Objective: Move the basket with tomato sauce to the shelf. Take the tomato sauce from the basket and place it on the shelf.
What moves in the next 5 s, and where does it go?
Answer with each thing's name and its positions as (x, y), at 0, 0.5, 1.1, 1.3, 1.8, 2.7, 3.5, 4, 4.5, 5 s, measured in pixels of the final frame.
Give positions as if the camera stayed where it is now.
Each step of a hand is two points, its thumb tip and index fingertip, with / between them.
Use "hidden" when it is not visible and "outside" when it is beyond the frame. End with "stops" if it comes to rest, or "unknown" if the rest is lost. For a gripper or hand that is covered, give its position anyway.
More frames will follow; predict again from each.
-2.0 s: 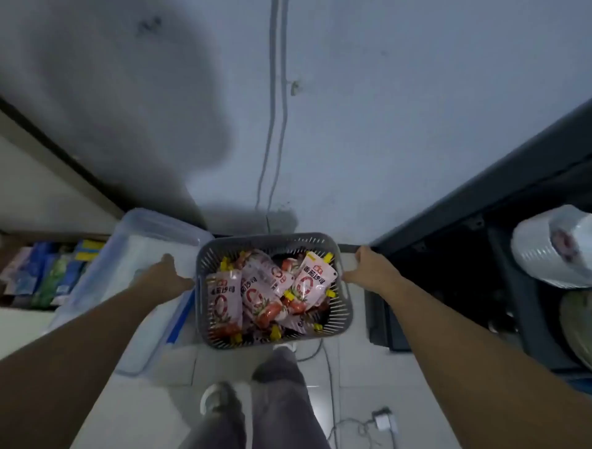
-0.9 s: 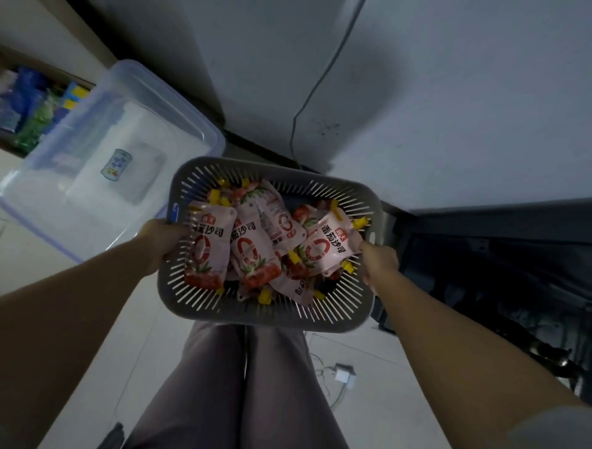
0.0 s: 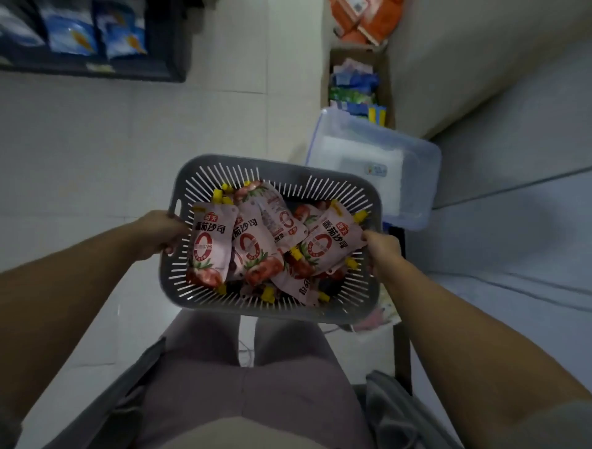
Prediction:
gray slotted plastic basket: (270, 239) (56, 182) outside outside outside outside outside outside outside outside
pink tomato sauce pouch: (212, 245) (20, 232) outside outside outside outside outside outside outside outside
pink tomato sauce pouch: (254, 244) (49, 202) outside outside outside outside outside outside outside outside
pink tomato sauce pouch: (275, 215) (42, 162) outside outside outside outside outside outside outside outside
pink tomato sauce pouch: (327, 239) (87, 145) outside outside outside outside outside outside outside outside
left hand: (185, 237)/(186, 235) outside outside outside outside outside outside outside outside outside
right hand: (358, 238)/(358, 243) (144, 127)/(153, 130) outside outside outside outside outside outside outside outside

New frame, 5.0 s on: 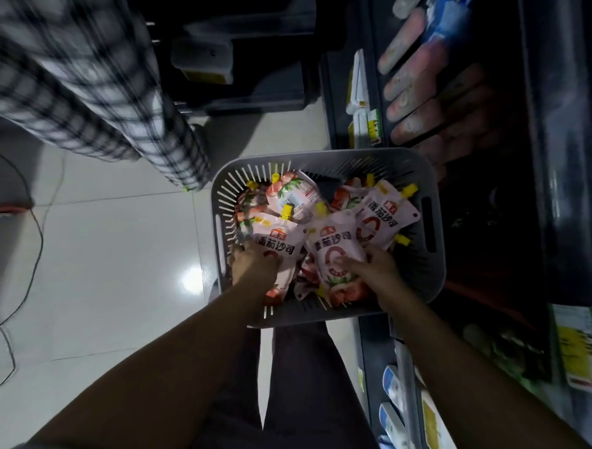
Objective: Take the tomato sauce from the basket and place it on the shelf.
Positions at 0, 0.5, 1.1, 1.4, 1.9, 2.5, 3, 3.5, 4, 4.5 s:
pink tomato sauce pouch: (275, 252) (280, 259) (340, 158) outside hidden hidden hidden hidden hidden hidden
pink tomato sauce pouch: (336, 256) (352, 255) (416, 171) outside hidden hidden hidden hidden hidden hidden
left hand: (278, 254)/(244, 234) (289, 276)/(270, 248) (352, 153)/(353, 152) outside unknown
right hand: (335, 261)/(342, 248) (348, 256)/(351, 247) (426, 173)/(402, 158) outside unknown

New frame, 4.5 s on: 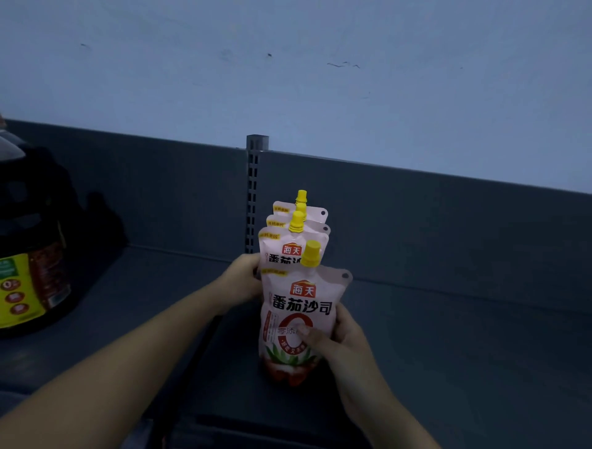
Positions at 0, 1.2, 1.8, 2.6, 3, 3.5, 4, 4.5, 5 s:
pink tomato sauce pouch: (289, 259) hidden hidden hidden hidden hidden (294, 242) stops
pink tomato sauce pouch: (298, 323) (280, 291) (230, 270) (246, 273) (242, 269) (247, 297) (282, 309) (286, 296) (285, 295)
left hand: (276, 283)/(286, 276) (268, 384)/(276, 287) (216, 325)/(233, 270) (242, 312)/(253, 263) (212, 337)/(234, 247) (249, 328)/(245, 268) (274, 322)/(268, 293) (271, 327)/(269, 295) (240, 352)/(231, 318)
right hand: (294, 331)/(298, 303) (274, 314)/(270, 303) (243, 339)/(248, 249) (282, 299)/(265, 274) (282, 329)/(264, 276) (264, 375)/(281, 289) (295, 327)/(301, 304) (284, 344)/(300, 305) (281, 355)/(297, 359)

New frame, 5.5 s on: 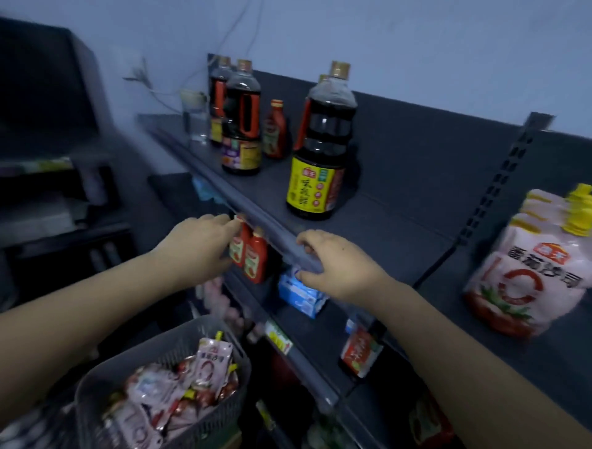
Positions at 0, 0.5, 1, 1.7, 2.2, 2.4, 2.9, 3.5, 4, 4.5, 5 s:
pink tomato sauce pouch: (132, 421) (132, 421) (132, 421) (129, 429) (125, 434) (153, 400) (147, 411) (144, 394) (142, 370) (125, 266) (136, 211)
pink tomato sauce pouch: (157, 389) (157, 389) (157, 389) (157, 389) (158, 384) (157, 368) (198, 361) (203, 389) (193, 367) (182, 261) (218, 222)
left hand: (232, 256)/(236, 230) (94, 315)/(99, 294) (99, 385)/(108, 368) (127, 442)/(146, 411) outside/(136, 440) outside/(122, 440) (146, 394)/(152, 396) (125, 384)/(157, 389) (146, 375)/(157, 381) (129, 273)/(143, 275) (125, 218)/(174, 216)
right hand: (294, 267)/(294, 239) (185, 296)/(181, 278) (204, 345)/(201, 340) (171, 379)/(171, 370) (144, 381)/(162, 372) (163, 364)/(163, 353) (207, 362)/(210, 353) (195, 399)/(203, 386) (190, 373)/(190, 365) (171, 268)/(174, 261) (208, 230)/(212, 216)

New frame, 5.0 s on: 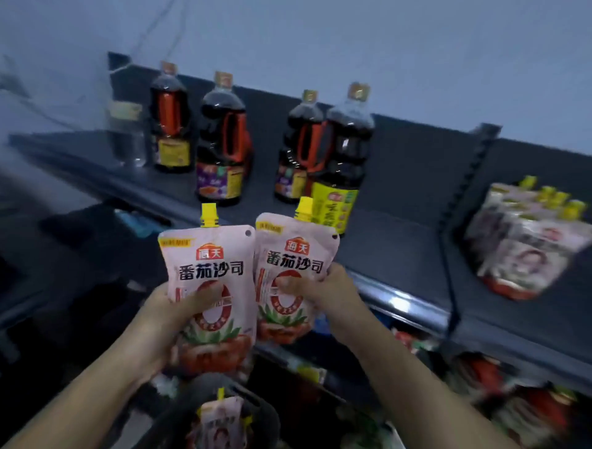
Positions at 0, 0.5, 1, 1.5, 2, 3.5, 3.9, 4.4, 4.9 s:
pink tomato sauce pouch: (211, 298) outside outside outside outside outside outside stops
pink tomato sauce pouch: (290, 278) outside outside outside outside outside stops
left hand: (220, 315)/(233, 285) outside/(563, 305) outside outside outside (580, 274)/(559, 253) (588, 285)/(551, 261) outside (526, 441)/(490, 388)
right hand: (278, 289)/(279, 272) outside outside outside outside outside outside outside outside

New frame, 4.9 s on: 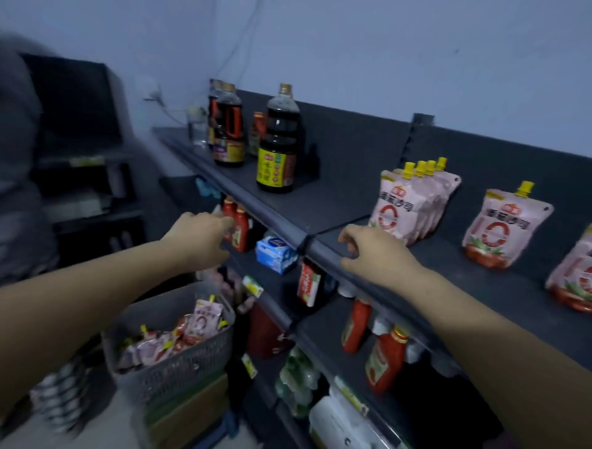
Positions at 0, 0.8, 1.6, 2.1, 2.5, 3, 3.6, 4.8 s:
pink tomato sauce pouch: (203, 321) (203, 321) (198, 316) (211, 331) (211, 329) (206, 328) (199, 300) (214, 198)
pink tomato sauce pouch: hidden (150, 347) (150, 347) (152, 348) (153, 349) (152, 327) (153, 280) (152, 184)
left hand: (231, 245)/(234, 226) (49, 297)/(55, 284) (129, 320)/(138, 318) (139, 354)/(142, 335) (144, 356)/(143, 338) (159, 323)/(164, 326) (162, 279)/(164, 281) (152, 175)/(167, 175)
right hand: (340, 256)/(340, 240) (153, 277)/(156, 272) (199, 313)/(206, 315) (192, 325)/(210, 328) (193, 324)/(211, 326) (192, 321)/(195, 321) (188, 290)/(187, 290) (195, 193)/(200, 184)

